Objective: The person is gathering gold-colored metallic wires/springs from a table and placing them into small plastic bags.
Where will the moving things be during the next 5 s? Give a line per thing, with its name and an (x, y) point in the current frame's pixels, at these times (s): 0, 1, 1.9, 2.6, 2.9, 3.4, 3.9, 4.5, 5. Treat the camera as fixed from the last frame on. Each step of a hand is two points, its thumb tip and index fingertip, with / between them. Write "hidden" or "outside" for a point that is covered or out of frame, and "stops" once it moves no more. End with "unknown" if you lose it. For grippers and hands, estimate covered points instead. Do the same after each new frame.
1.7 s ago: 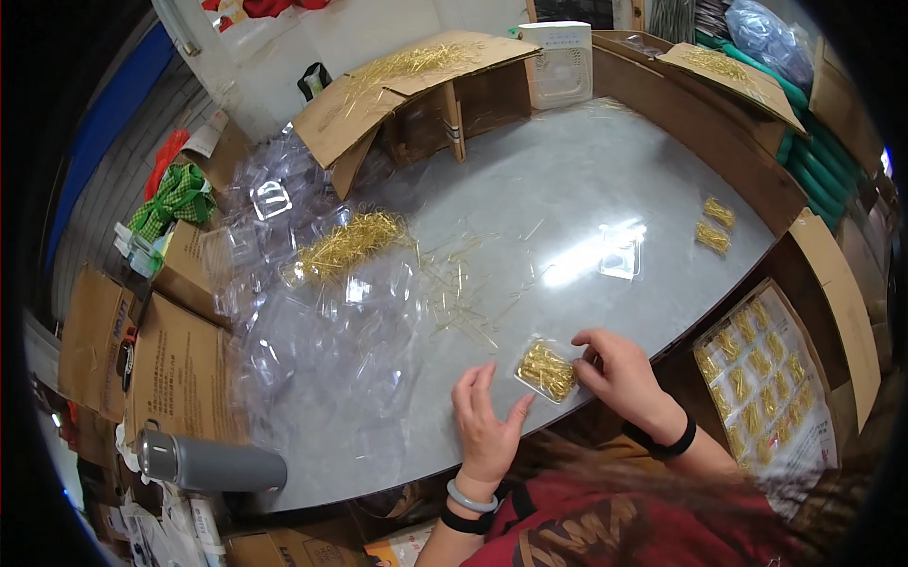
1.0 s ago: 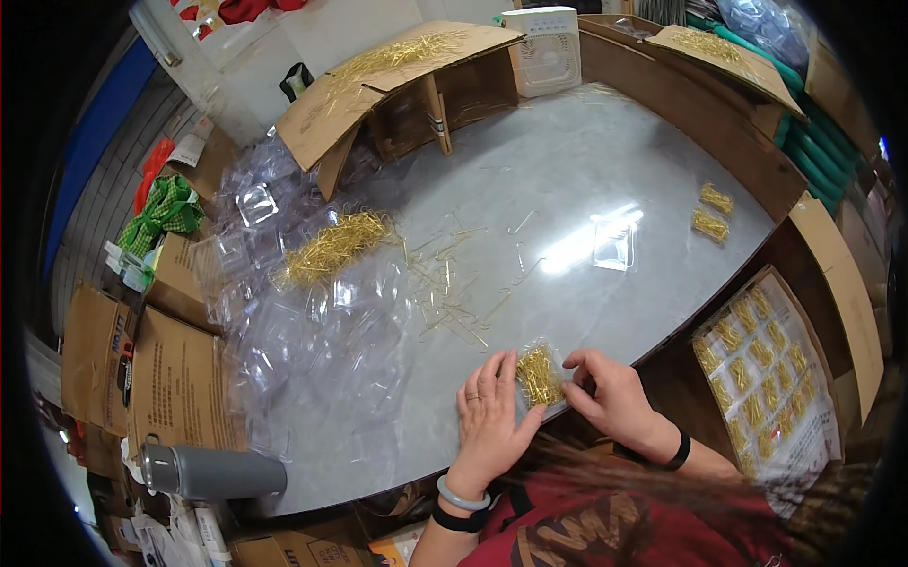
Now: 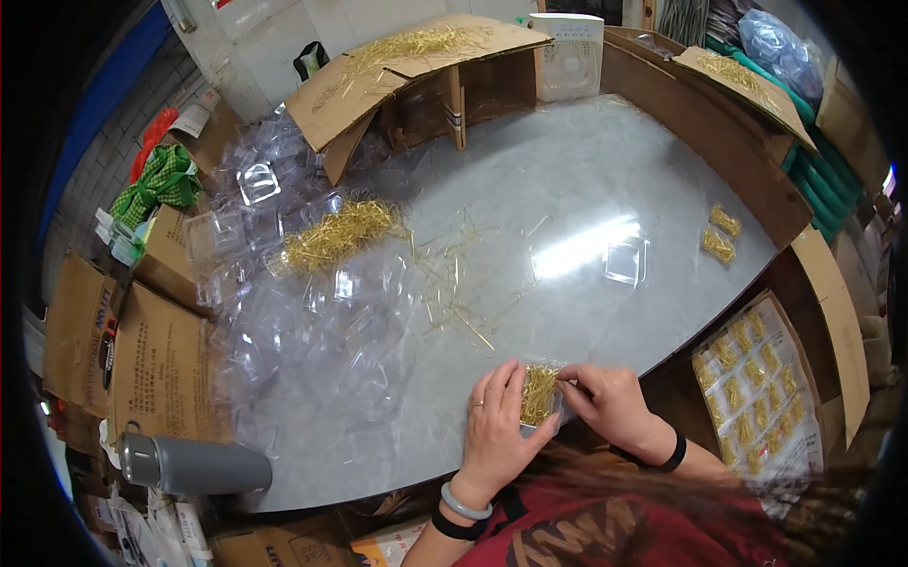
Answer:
clear plastic box filled with gold wires: (538, 394) (539, 393) (533, 394) (583, 360) (591, 358) (692, 277) (708, 239) (716, 243) (716, 243)
left hand: (552, 416)/(521, 364) (554, 416)/(523, 366) (528, 427)/(489, 359) (514, 418)/(489, 364) (518, 416)/(501, 364) (511, 416)/(501, 365) (510, 416)/(503, 370) (526, 409)/(517, 369) (538, 412)/(528, 374)
right hand: (567, 385)/(566, 375) (561, 395)/(556, 370) (536, 438)/(527, 384) (574, 377)/(577, 331) (580, 373)/(588, 329) (669, 281)/(696, 258) (681, 241)/(709, 211) (458, 255)/(455, 220) (486, 330)/(470, 290)

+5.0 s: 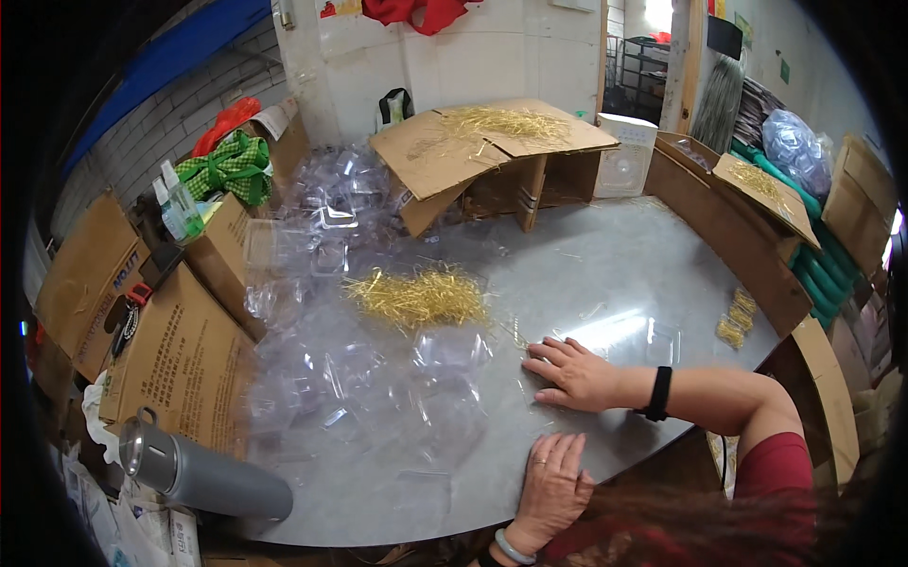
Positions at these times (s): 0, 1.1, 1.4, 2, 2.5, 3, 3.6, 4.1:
tangled bunch of gold wires: (418, 298) (530, 227) (544, 252) (559, 228) (610, 228) (647, 224) (673, 228) (652, 215)
empty clear plastic tray: (663, 344) (663, 344) (663, 344) (663, 344) (656, 333) (650, 321) (623, 305) hidden
left hand: (585, 470)/(582, 436) (589, 468)/(580, 440) (581, 466)/(573, 439) (480, 322)/(470, 291) (462, 342)/(453, 320) (646, 370)/(655, 329) (617, 332)/(622, 323) (464, 283)/(458, 268)
right hand: (539, 397)/(528, 359) (539, 228)/(530, 224) (547, 237)/(537, 242) (563, 214)/(552, 206) (620, 211)/(614, 212) (656, 206)/(644, 204) (684, 212)/(670, 210) (653, 215)/(645, 213)

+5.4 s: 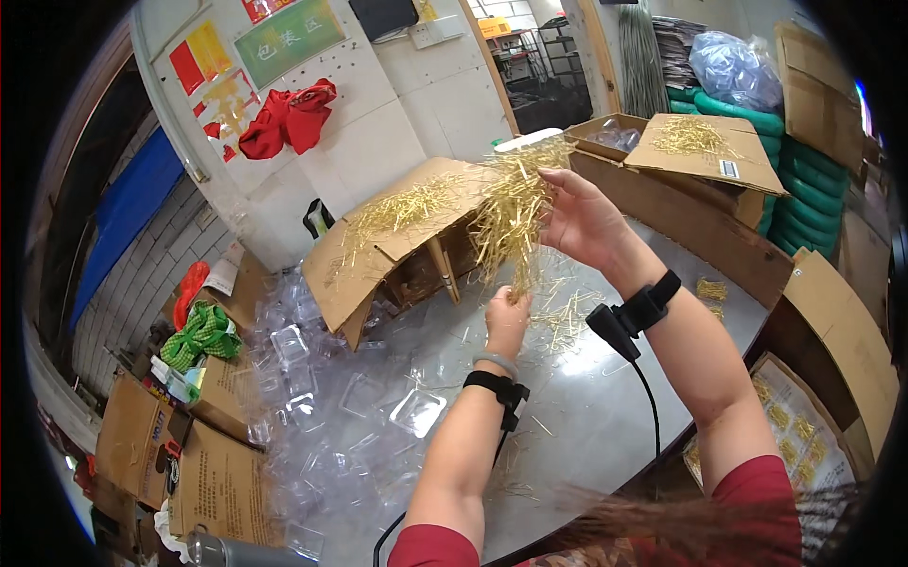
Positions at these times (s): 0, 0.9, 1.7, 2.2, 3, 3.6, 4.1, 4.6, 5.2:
tangled bunch of gold wires: (515, 206) (576, 230) (563, 227) (577, 215) (581, 237) (587, 208) (558, 222) (546, 226) (543, 234)
left hand: (533, 296)/(521, 293) (497, 309)/(492, 310) (496, 303)/(492, 304) (484, 292)/(486, 296) (492, 327)/(482, 320) (489, 534)/(491, 510) (507, 540)/(490, 524) (508, 544)/(497, 525) (502, 533)/(496, 519)
right hand: (547, 164)/(524, 170) (598, 204)/(570, 208) (590, 204)/(574, 206) (585, 211)/(579, 210) (585, 213)/(585, 211) (617, 192)/(595, 197) (566, 217)/(567, 221) (564, 215)/(563, 219) (542, 214)/(547, 208)

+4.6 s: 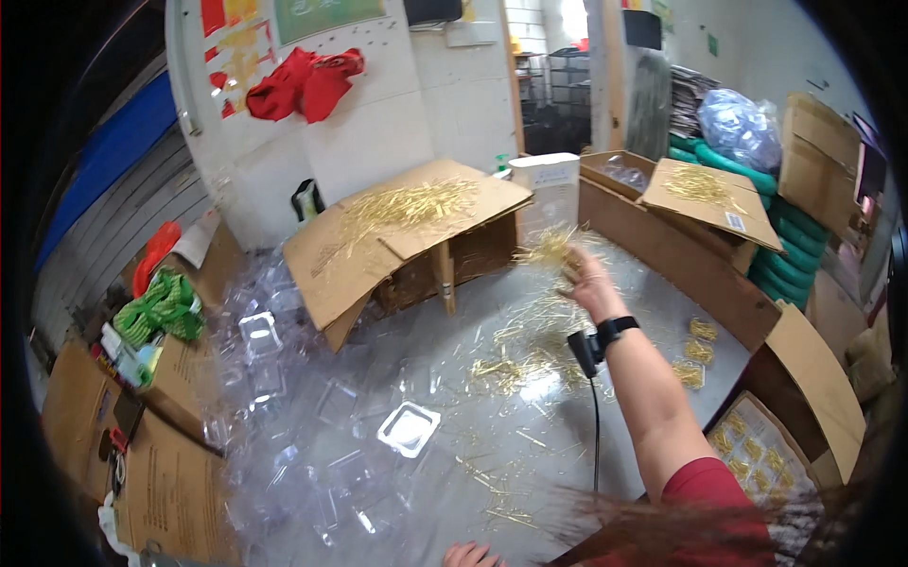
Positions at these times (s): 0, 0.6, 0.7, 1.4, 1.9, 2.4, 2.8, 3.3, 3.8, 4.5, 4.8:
tangled bunch of gold wires: (549, 249) (545, 257) (529, 252) (507, 278) (450, 301) (471, 286) (463, 295) (439, 307) (454, 285) (594, 276) (629, 276)
left hand: outside/(489, 552) (490, 560)/(484, 546) (488, 563)/(482, 550) (496, 566)/(493, 556) outside/(496, 556) (522, 561)/(508, 550) (525, 563)/(512, 551) (522, 565)/(512, 552) (521, 566)/(512, 553) outside/(502, 554) outside/(499, 555)
right hand: (571, 242)/(566, 245) (549, 237)/(551, 232) (554, 230)/(548, 232) (534, 246)/(524, 253) (490, 291)/(467, 294) (483, 286)/(468, 290) (469, 299)/(470, 296) (447, 303)/(446, 294) (463, 281)/(464, 274) (608, 256)/(598, 259) (634, 252)/(630, 253)

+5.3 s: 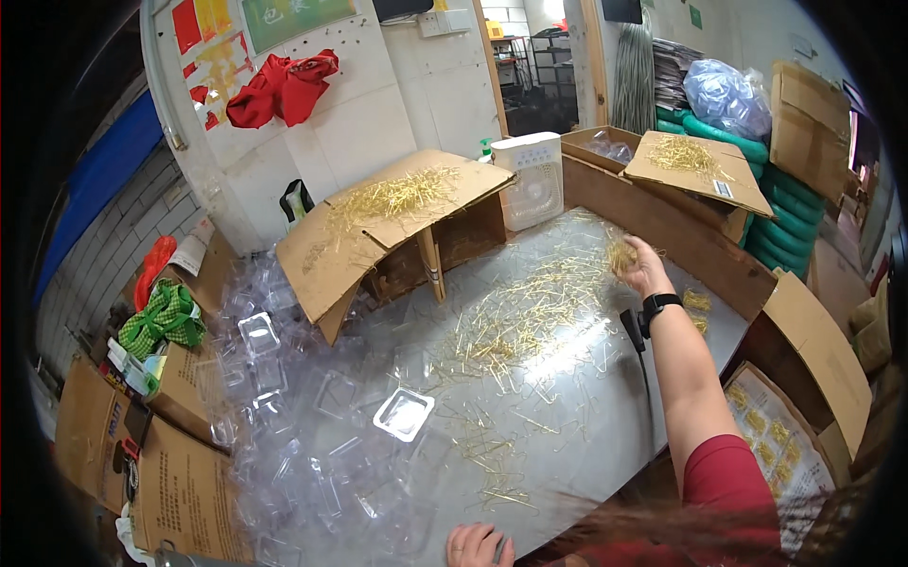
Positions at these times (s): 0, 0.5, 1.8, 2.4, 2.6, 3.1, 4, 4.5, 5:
tangled bunch of gold wires: (620, 255) (627, 230) (603, 232) (568, 282) (567, 291) (563, 313) (463, 359) (444, 314) (477, 307)
left hand: (507, 549)/(498, 536) (506, 548)/(496, 538) (508, 546)/(498, 532) (522, 542)/(510, 527) (529, 543)/(524, 523) (554, 540)/(555, 520) (437, 346)/(446, 336) (432, 348)/(427, 333) (438, 347)/(433, 330)
right hand: (629, 230)/(624, 231) (625, 236)/(629, 232) (624, 229)/(613, 233) (578, 267)/(573, 267) (580, 280)/(570, 283) (555, 331)/(550, 299) (479, 360)/(474, 316) (460, 310)/(459, 296) (477, 319)/(479, 291)

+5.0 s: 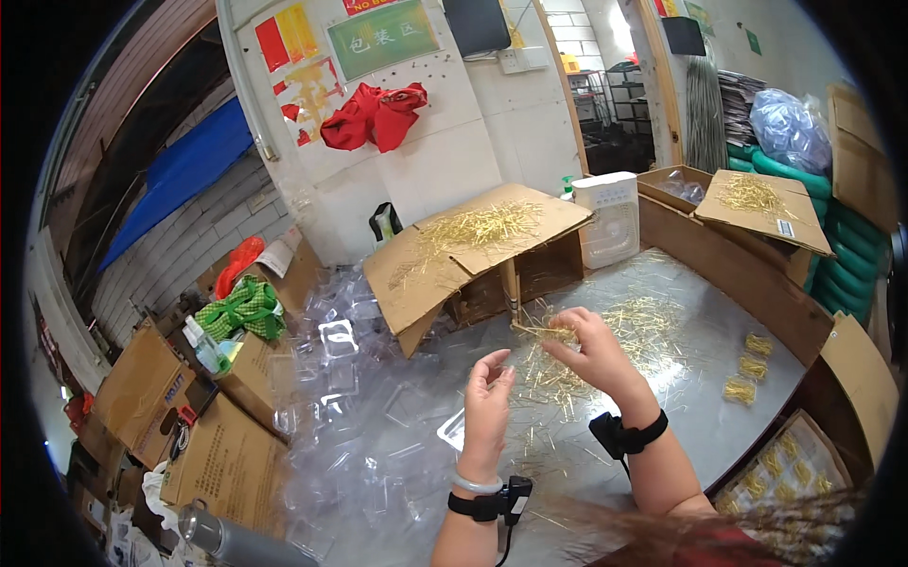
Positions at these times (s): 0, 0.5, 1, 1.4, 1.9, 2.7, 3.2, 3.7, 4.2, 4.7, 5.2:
tangled bunch of gold wires: (550, 335) (556, 345) (540, 351) (508, 382) (515, 357) (519, 375) (522, 375) (516, 372) (523, 388) (537, 386) (531, 386)
left hand: (510, 368)/(507, 352) (521, 373)/(517, 360) (501, 366)/(500, 356) (483, 366)/(495, 357) (502, 359)/(512, 351) (500, 361)/(520, 358) (520, 369)/(531, 362) (528, 368)/(528, 350) (515, 374)/(531, 364) (557, 397)/(556, 383) (554, 393)/(554, 383)
right hand: (549, 345)/(554, 320) (547, 347)/(545, 334) (547, 351)/(541, 330) (534, 400)/(521, 351) (536, 347)/(536, 329) (526, 369)/(524, 349) (537, 357)/(527, 337) (534, 377)/(520, 350) (529, 365)/(524, 356) (531, 354)/(527, 332) (531, 369)/(524, 354)

